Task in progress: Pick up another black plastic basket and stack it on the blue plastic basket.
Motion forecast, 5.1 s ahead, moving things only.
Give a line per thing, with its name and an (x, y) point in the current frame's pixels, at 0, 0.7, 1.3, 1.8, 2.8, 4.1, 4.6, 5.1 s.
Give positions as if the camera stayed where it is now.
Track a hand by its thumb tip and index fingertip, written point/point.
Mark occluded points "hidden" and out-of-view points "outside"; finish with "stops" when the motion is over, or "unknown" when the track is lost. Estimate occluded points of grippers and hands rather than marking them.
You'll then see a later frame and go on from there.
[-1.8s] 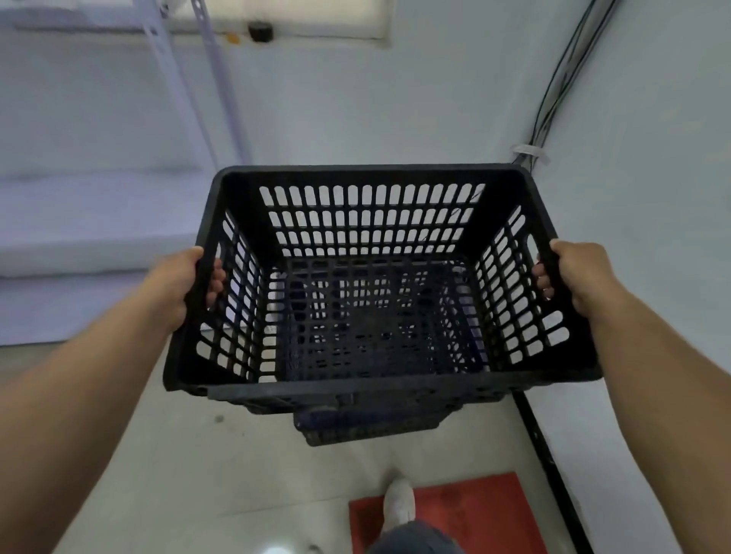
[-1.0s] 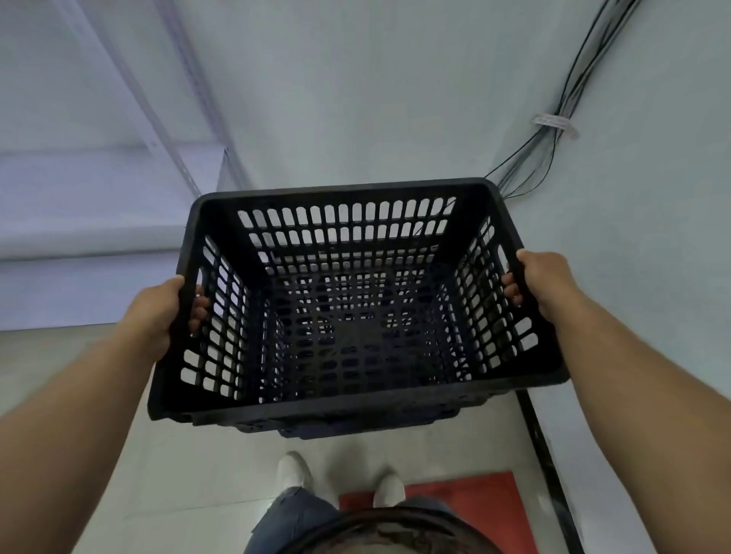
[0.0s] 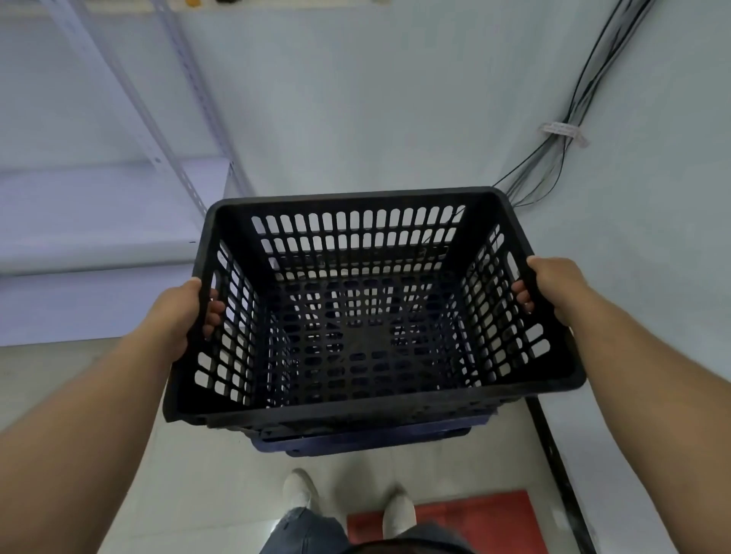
black plastic basket: (369, 316) (373, 317) (362, 321) (365, 319) (364, 314) (389, 301) stops
left hand: (200, 280)/(222, 296) (202, 283)/(223, 297) (202, 285)/(224, 300) (203, 282)/(224, 298) (202, 283)/(222, 304) (385, 367)/(373, 294) outside unknown
right hand: (528, 259)/(518, 272) (530, 255)/(517, 270) (531, 257)/(517, 267) (531, 261)/(515, 273) (538, 262)/(523, 288) (536, 414)/(590, 411) outside unknown

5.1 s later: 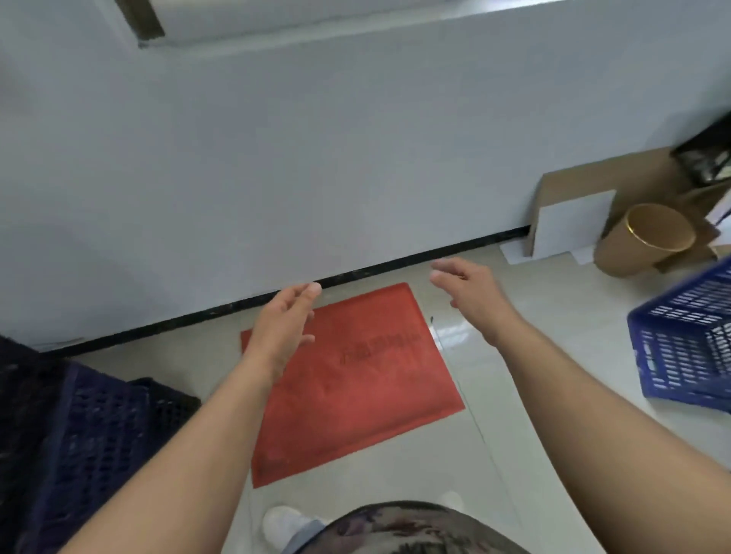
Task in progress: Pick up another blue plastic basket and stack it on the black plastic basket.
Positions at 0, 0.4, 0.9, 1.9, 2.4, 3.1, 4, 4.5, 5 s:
blue plastic basket: (689, 340) (689, 340) (689, 340) (689, 340) outside (724, 291) (440, 300) (381, 322) (354, 327)
left hand: (314, 283)/(318, 286) (565, 244)/(538, 245) (730, 213)/(700, 222) outside/(725, 241) (660, 277)/(648, 283) (589, 271)/(580, 277) (366, 318)/(360, 324) (300, 369)/(297, 376) (283, 340)/(292, 346)
right hand: (430, 272)/(425, 266) (719, 278)/(666, 285) outside outside outside (723, 264)/outside (453, 248)/(456, 264) (413, 264)/(412, 278) (411, 293)/(409, 302)

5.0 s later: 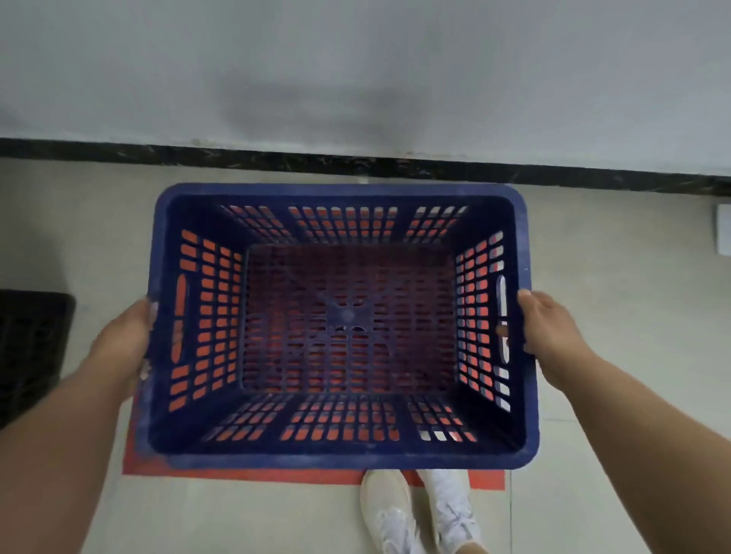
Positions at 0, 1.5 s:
blue plastic basket: (343, 323) (263, 352)
left hand: (161, 297)/(185, 313) outside/(28, 354)
right hand: (522, 287)/(502, 302) (543, 296)/(512, 310)

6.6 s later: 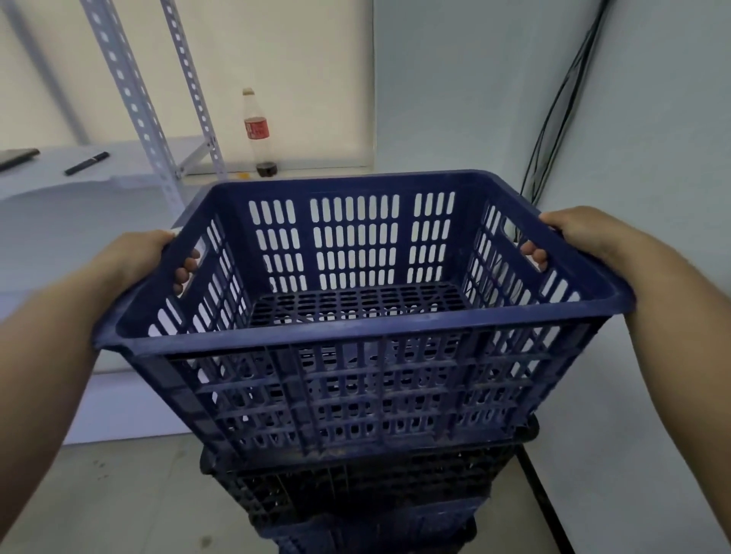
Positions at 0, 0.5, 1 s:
right hand: (536, 224)/(523, 248) (547, 227)/(533, 250) (545, 222)/(542, 231)

